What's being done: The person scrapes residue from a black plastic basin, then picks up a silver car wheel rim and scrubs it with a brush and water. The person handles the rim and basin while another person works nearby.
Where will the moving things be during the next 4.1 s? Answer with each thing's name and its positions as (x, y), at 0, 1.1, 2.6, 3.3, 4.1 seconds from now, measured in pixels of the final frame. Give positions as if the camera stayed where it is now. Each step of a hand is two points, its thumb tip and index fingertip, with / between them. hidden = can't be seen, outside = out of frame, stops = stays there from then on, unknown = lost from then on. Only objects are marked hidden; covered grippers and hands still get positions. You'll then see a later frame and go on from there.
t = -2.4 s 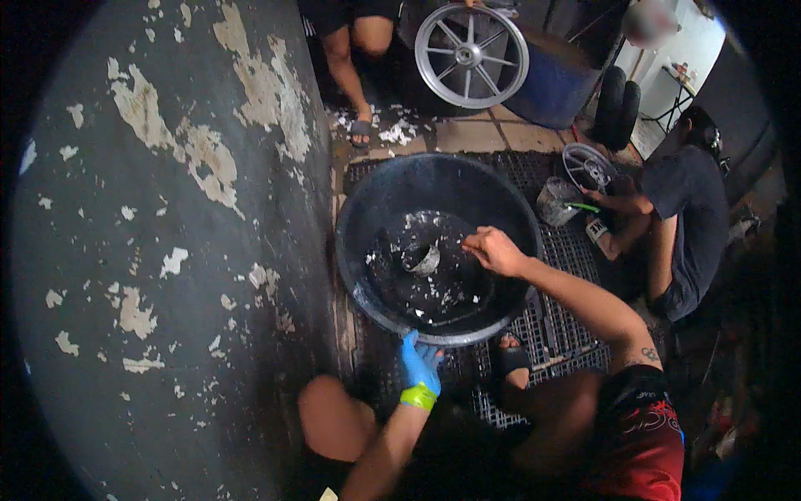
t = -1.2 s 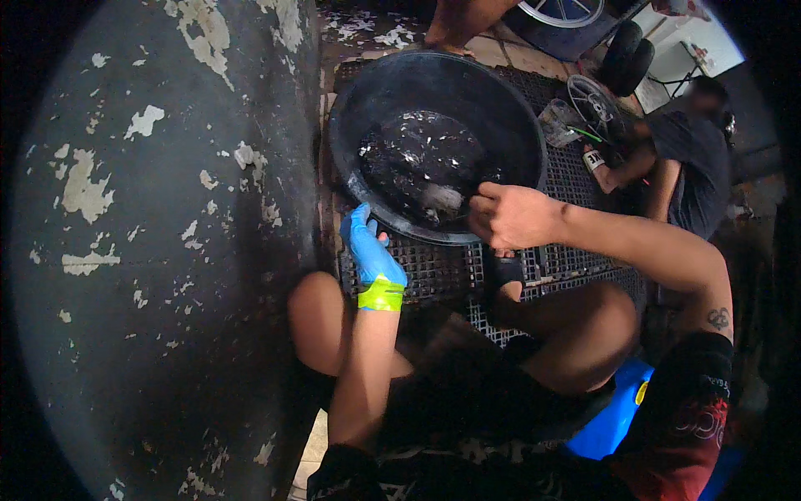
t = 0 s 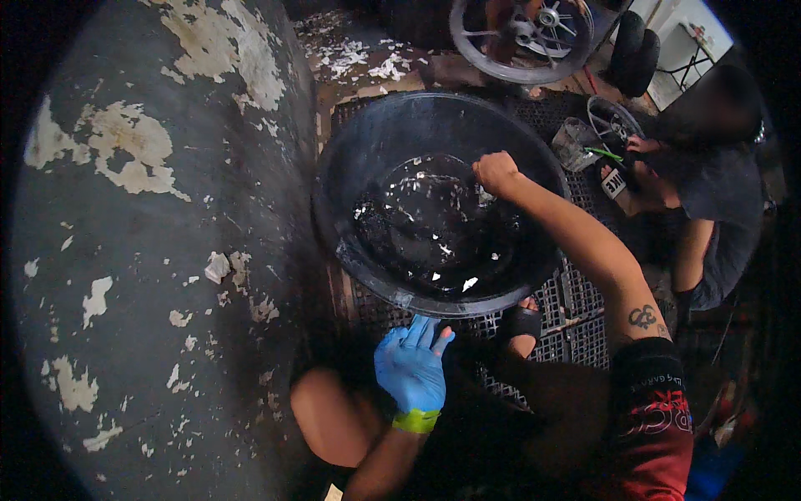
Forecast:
small cup-shaped metal part: (483, 190) (382, 171) (450, 188) (419, 165) (413, 214)
left hand: (387, 341)/(406, 332) (387, 345)/(401, 332) (397, 327)/(408, 319) (397, 348)/(410, 333) (390, 334)/(402, 328)
right hand: (481, 175)/(481, 173) (443, 166)/(438, 159) (484, 174)/(482, 169) (433, 168)/(435, 166) (464, 224)/(464, 217)

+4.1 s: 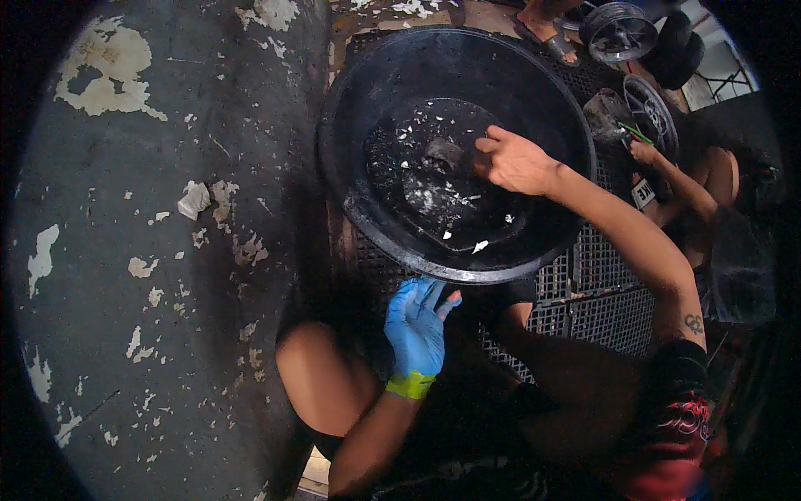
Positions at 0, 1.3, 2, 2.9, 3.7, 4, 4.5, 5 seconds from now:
small cup-shaped metal part: (442, 155) (482, 151) (481, 152) (481, 152) (481, 152) (481, 152) hidden hidden
left hand: (403, 291)/(418, 285) (404, 288)/(394, 283) (438, 312)/(391, 274) unknown
right hand: (493, 175)/(494, 168) (540, 152)/(537, 149) (620, 91)/(560, 87) outside (716, 403)/(678, 411) unknown

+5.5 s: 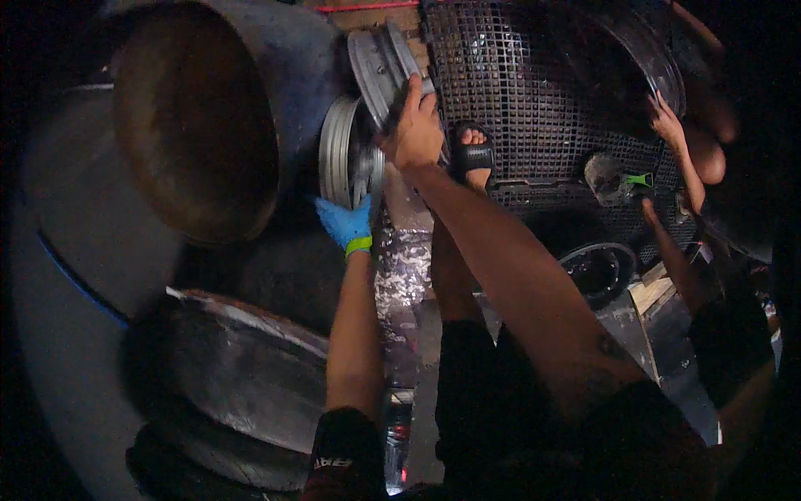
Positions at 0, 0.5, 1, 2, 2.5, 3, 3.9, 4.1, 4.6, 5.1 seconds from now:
silver eight-spoke wheel rim: (350, 155) (371, 181) outside hidden hidden outside hidden hidden hidden hidden
dark gray split-spoke wheel rim: (390, 83) (572, 137) hidden hidden hidden hidden hidden hidden hidden hidden
left hand: (359, 196)/(309, 195) (376, 215)/(290, 200) (290, 25)/(107, 57) unknown
right hand: (381, 139)/(420, 75) (640, 242)/(687, 161) unknown

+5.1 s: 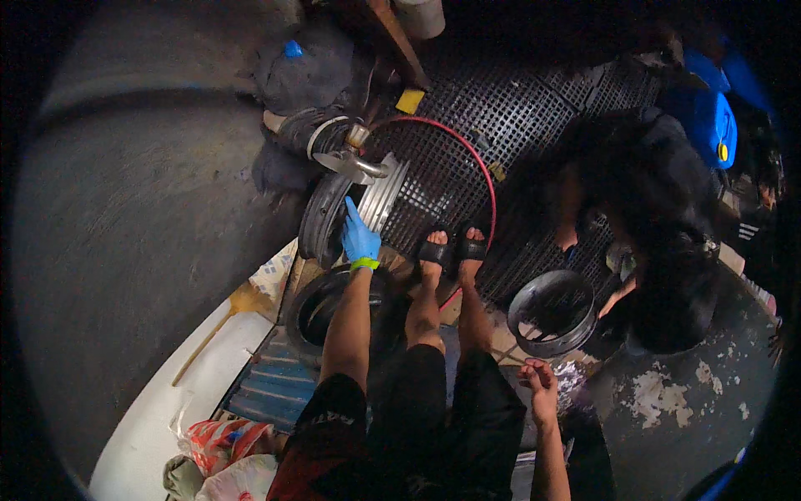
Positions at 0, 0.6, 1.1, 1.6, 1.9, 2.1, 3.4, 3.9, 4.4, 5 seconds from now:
silver eight-spoke wheel rim: (379, 200) (373, 206) (367, 213) (367, 213) (367, 213) (367, 213) (367, 213) (386, 213) (405, 250) (419, 387)
dark gray split-spoke wheel rim: (327, 219) (327, 219) (327, 219) (326, 205) (337, 187) (333, 193) (367, 199) stops
left hand: (372, 231)/(343, 198) (380, 226)/(340, 198) (328, 234)/(286, 228) (321, 229)/(280, 204) (326, 211)/(294, 189) (326, 204)/(300, 186) (376, 279)/(357, 268) (391, 247)/(344, 226) (395, 276)/(353, 236) (362, 491)/(317, 447)
right hand: (531, 368)/(528, 364) (485, 381)/(487, 374) (503, 406)/(507, 397) (502, 407)/(507, 398) (500, 404)/(504, 396) (496, 401)/(499, 394) (495, 440)/(506, 436) (499, 445)/(507, 442) (501, 440)/(519, 427) (494, 394)/(485, 384)

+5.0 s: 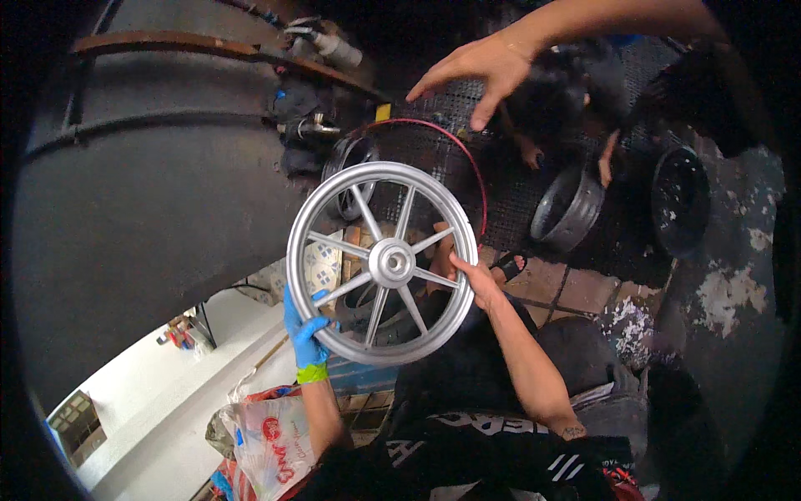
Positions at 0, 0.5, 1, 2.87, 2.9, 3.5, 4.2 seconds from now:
silver eight-spoke wheel rim: (388, 262) (484, 293) (640, 261) hidden hidden hidden hidden
dark gray split-spoke wheel rim: (352, 169) (352, 169) (352, 169) (383, 155) (387, 162) (401, 159) (403, 156)
small dark scrubbing pad: (391, 105) (391, 105) (391, 105) (391, 105) (391, 105) (442, 119) (388, 132)
left hand: (323, 322)/(295, 283) (371, 338)/(386, 298) (576, 245)/(574, 187) (368, 188)/(355, 174) (370, 188)/(361, 176) (368, 177)/(364, 170) (327, 156)/(300, 155)
right hand: (453, 256)/(452, 259) (580, 351)/(590, 316) (678, 341)/(673, 324) (432, 190)/(437, 192) (433, 191)/(436, 194) (447, 124)/(448, 113) (389, 135)/(387, 131)

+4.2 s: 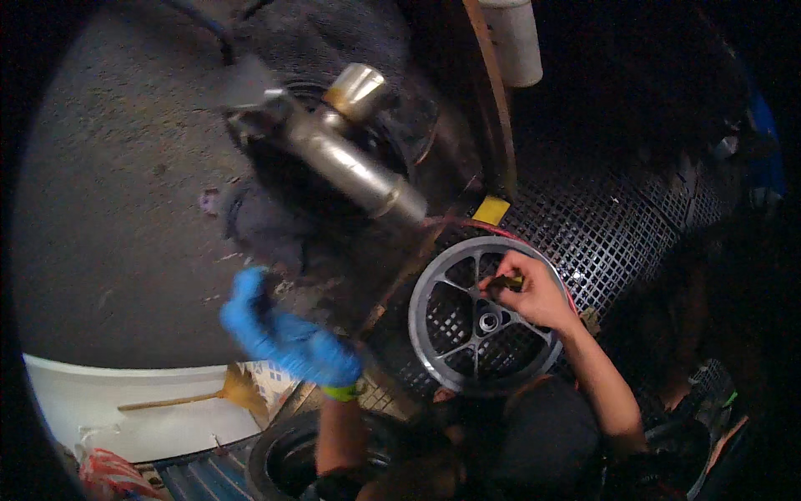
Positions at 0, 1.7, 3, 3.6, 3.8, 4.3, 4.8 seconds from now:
small dark scrubbing pad: (503, 286) (476, 278) (538, 359) (528, 357) (506, 381) (543, 358) (516, 370)
left hand: (327, 321)/(247, 264) (292, 132)/(179, 48) (439, 352)/(404, 347) (431, 348)/(399, 347) (421, 321)/(390, 315) (420, 296)/(385, 283) (425, 302)/(380, 286)
right hand: (498, 289)/(500, 278) (468, 284)/(466, 284) (552, 375)/(537, 366) (542, 372)/(528, 367) (545, 383)/(526, 379) (572, 359)/(555, 353) (541, 373)/(525, 365)

